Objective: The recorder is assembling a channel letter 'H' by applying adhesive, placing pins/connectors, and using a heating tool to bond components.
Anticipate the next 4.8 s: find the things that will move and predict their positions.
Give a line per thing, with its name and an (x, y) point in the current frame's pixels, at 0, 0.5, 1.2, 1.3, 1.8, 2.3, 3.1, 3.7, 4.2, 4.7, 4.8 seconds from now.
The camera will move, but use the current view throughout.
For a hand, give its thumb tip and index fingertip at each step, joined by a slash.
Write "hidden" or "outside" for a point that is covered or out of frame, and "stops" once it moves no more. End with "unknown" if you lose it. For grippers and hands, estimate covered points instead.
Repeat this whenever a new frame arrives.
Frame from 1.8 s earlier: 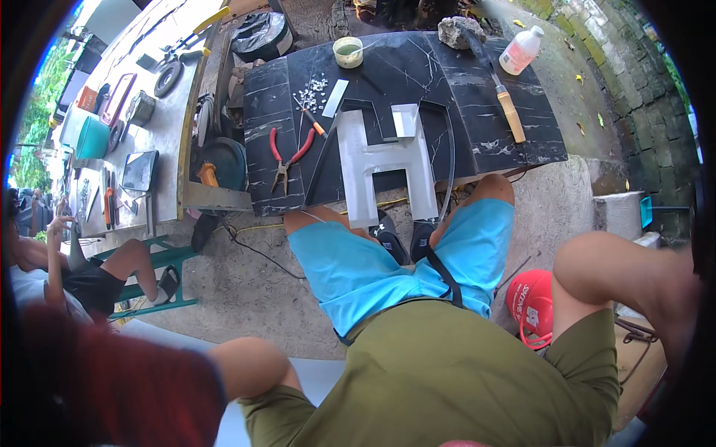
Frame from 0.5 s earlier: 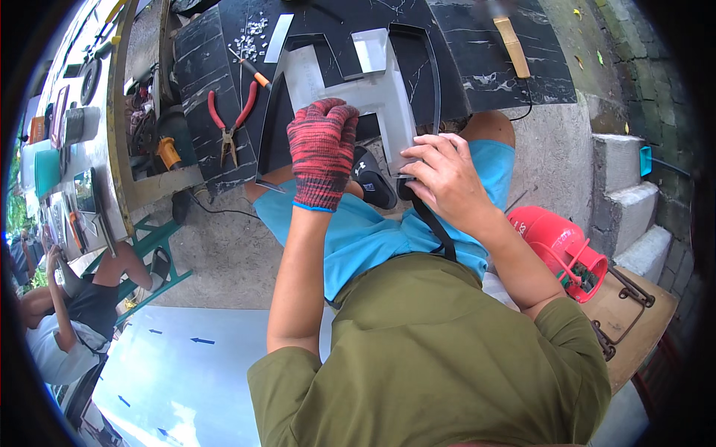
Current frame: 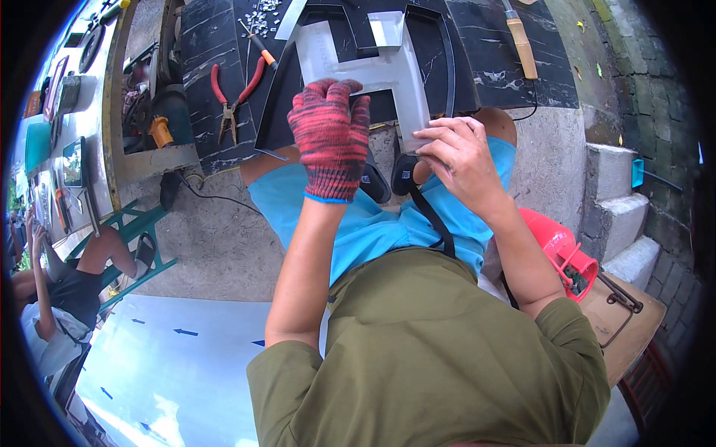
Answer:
left hand: (361, 101)/(356, 89) (389, 126)/(381, 116) (386, 105)/(395, 77) (389, 109)/(399, 91) (388, 106)/(394, 90) (382, 102)/(385, 77) (401, 130)/(386, 122) (401, 125)/(386, 119) (405, 123)/(391, 121) (410, 124)/(398, 120) (411, 124)/(398, 120)
right hand: (428, 161)/(426, 155) (427, 160)/(428, 156) (428, 161)/(427, 156) (428, 161)/(427, 155) (425, 165)/(424, 159) (426, 162)/(426, 155) (426, 159)/(426, 154) (427, 158)/(428, 149) (312, 28)/(312, 23) (290, 9)/(288, 9) (289, 11)/(286, 10)

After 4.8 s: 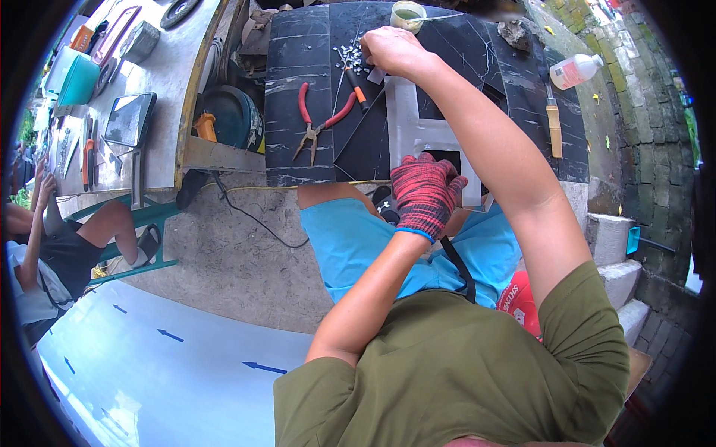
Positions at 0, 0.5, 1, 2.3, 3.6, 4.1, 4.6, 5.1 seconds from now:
thin metal applicator strip: (433, 18) (433, 18) (433, 18) (433, 18) (504, 68) (512, 162) (504, 162) (521, 167)
left hand: (461, 183)/(449, 179) (459, 183)/(448, 178) (449, 182)/(436, 176) (451, 185)/(438, 180) (445, 182)/(433, 178) (434, 180)/(423, 174) stops
right hand: (375, 56)/(371, 54) (464, 107)/(468, 100) (474, 155)/(475, 150) (443, 45)/(452, 36) (518, 61)/(514, 64) (504, 156)/(502, 156) (494, 156)/(494, 156) (513, 161)/(513, 159)

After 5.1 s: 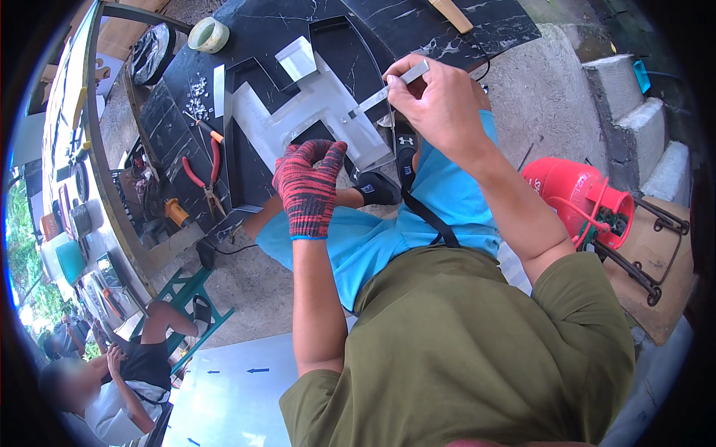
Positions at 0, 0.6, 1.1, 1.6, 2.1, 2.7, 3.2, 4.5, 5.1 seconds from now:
wooden-handled soldering iron: (435, 2) (435, 2) (435, 2) (435, 2) (435, 2) (435, 2) outside (446, 142) (444, 141)
thin metal applicator strip: (387, 91) (372, 102) (362, 93) (370, 85) (285, 39) (220, 16) (214, 26) stops
left hand: (341, 149)/(329, 150) (343, 149)/(331, 148) (343, 148)/(331, 147) (346, 147)/(335, 147) (353, 143)/(344, 144) (348, 147)/(338, 147) (346, 143)/(333, 143) stops
right hand: (389, 82)/(392, 78) (375, 95)/(377, 89) (363, 86)/(367, 80) (374, 73)/(376, 69) outside (231, 3)/outside (423, 1)/outside (509, 185)/(493, 140) (507, 184)/(490, 139)

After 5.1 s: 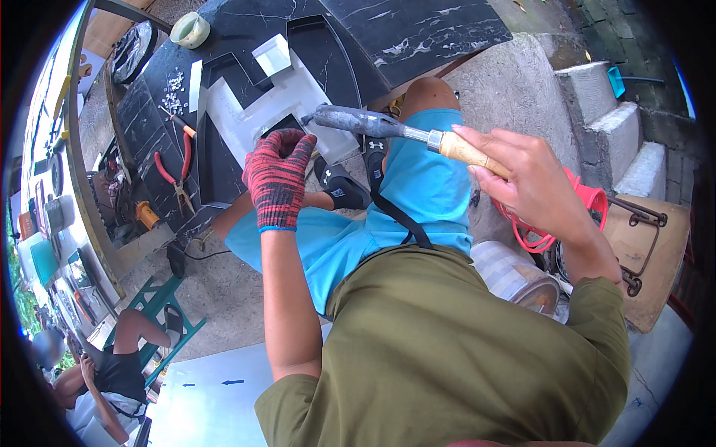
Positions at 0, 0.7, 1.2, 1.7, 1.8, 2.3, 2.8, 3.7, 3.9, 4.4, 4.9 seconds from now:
wooden-handled soldering iron: (414, 134) (411, 135) (409, 137) (408, 136) (408, 137) (420, 128) (412, 134) (417, 127) (416, 130) (419, 123) outside
left hand: (311, 142)/(300, 138) (312, 142)/(292, 128) (309, 141)/(290, 128) (306, 142)/(288, 129) (307, 140)/(288, 128) (306, 141)/(291, 134) (308, 140)/(295, 134) (306, 140)/(295, 138) (305, 141)/(294, 140) (305, 141)/(293, 142) (311, 143)/(301, 143)
right hand: (478, 173)/(459, 129) (476, 177)/(457, 131) (476, 178)/(450, 131) (474, 184)/(457, 138) (475, 186)/(457, 139) (483, 174)/(467, 129) (477, 170)/(453, 125) (480, 168)/(456, 121) (478, 169)/(454, 121) (484, 160)/(462, 115) (442, 6)/outside

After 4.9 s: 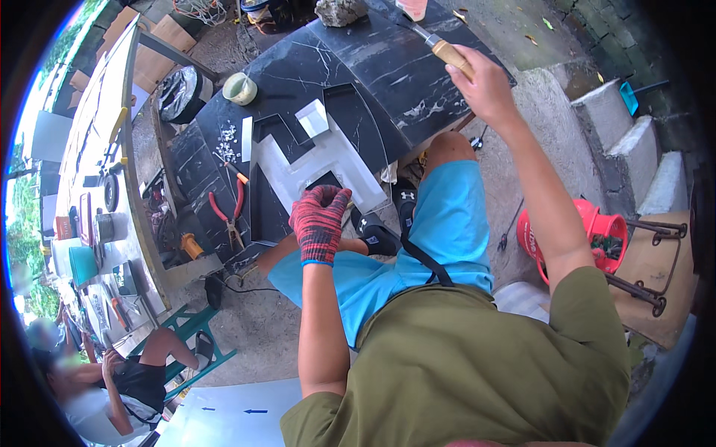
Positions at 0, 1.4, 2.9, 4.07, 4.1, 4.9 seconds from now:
wooden-handled soldering iron: (422, 32) (394, 53) stops
left hand: (347, 195)/(339, 195) (356, 190)/(344, 192) (332, 195)/(325, 192) (351, 195)/(342, 189) (352, 194)/(342, 189) (362, 193)/(346, 190)
right hand: (448, 67)/(452, 48) (387, 212)/(378, 200) (385, 204)/(384, 200) stops

